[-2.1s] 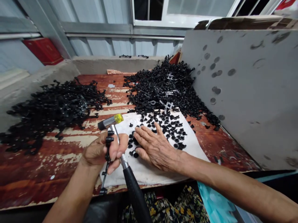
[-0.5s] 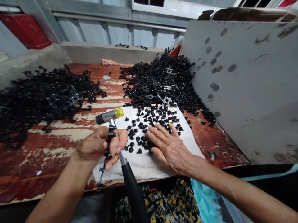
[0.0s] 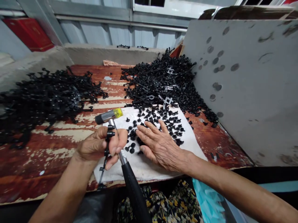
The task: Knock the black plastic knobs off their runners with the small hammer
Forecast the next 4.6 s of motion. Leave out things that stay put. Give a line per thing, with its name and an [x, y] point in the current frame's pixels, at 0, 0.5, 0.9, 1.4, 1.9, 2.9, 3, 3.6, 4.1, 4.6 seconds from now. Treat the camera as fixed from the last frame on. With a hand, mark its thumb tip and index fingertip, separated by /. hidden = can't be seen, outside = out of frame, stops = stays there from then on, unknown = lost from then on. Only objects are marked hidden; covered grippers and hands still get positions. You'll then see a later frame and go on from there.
small hammer with yellow tip and black handle: [124, 162] [121, 163] [116, 161] [113, 160] [111, 160] [110, 159] [112, 159] [108, 158] [107, 155] [108, 159]
black plastic runner with knobs: [106, 155] [103, 157] [98, 156] [95, 156] [91, 154] [89, 153] [90, 152] [84, 155] [85, 152] [85, 150]
left hand: [104, 144]/[112, 155] [104, 143]/[111, 154] [99, 142]/[106, 154] [94, 140]/[102, 154] [90, 139]/[99, 151] [86, 141]/[94, 150] [86, 141]/[95, 151] [81, 141]/[93, 150] [79, 142]/[91, 151] [78, 137]/[91, 146]
right hand: [139, 146]/[134, 131] [140, 143]/[135, 133] [134, 143]/[129, 134] [127, 135]/[126, 130] [130, 139]/[127, 134] [135, 138]/[136, 141] [134, 137]/[135, 139] [131, 136]/[129, 139] [124, 136]/[122, 139] [116, 137]/[114, 136]

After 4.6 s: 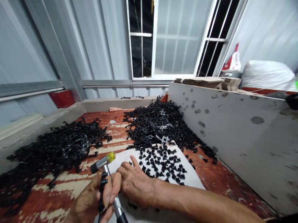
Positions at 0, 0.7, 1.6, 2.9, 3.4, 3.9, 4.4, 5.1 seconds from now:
small hammer with yellow tip and black handle: [119, 211] [117, 209] [116, 210] [122, 211] [124, 210] [122, 211] [124, 210] [125, 212]
black plastic runner with knobs: [101, 201] [95, 208] [95, 209] [101, 206] [104, 204] [103, 205] [105, 204] [106, 205]
round black plastic knob: hidden hidden hidden [146, 204] [146, 207] [146, 210] stops
left hand: [97, 188]/[107, 196] [94, 190]/[99, 200] [92, 193]/[100, 201] [98, 191]/[106, 199] [99, 190]/[107, 198] [100, 192]/[109, 199] [101, 193]/[110, 201] [101, 192]/[113, 200]
right hand: [121, 184]/[119, 183] [139, 192]/[132, 192] [151, 207]/[134, 198] [162, 206]/[149, 202] [151, 202]/[144, 202] [158, 190]/[154, 189] [154, 180]/[155, 184] [160, 212]/[152, 203]

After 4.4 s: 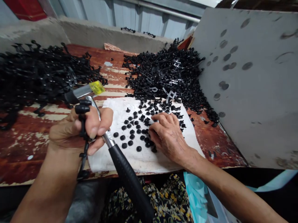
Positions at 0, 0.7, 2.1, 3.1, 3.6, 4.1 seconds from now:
small hammer with yellow tip and black handle: [114, 149] [115, 151] [118, 152] [113, 148] [107, 147] [107, 147]
black plastic runner with knobs: [85, 139] [86, 141] [92, 140] [86, 140] [75, 139] [78, 137]
left hand: [77, 126]/[94, 137] [78, 125]/[97, 137] [88, 127]/[102, 135] [76, 125]/[94, 137] [71, 121]/[86, 133] [73, 120]/[89, 131]
right hand: [151, 128]/[150, 132] [153, 152]/[146, 145] [157, 151]/[154, 151] [146, 137]/[145, 136] [132, 118]/[133, 123] [137, 104]/[135, 109]

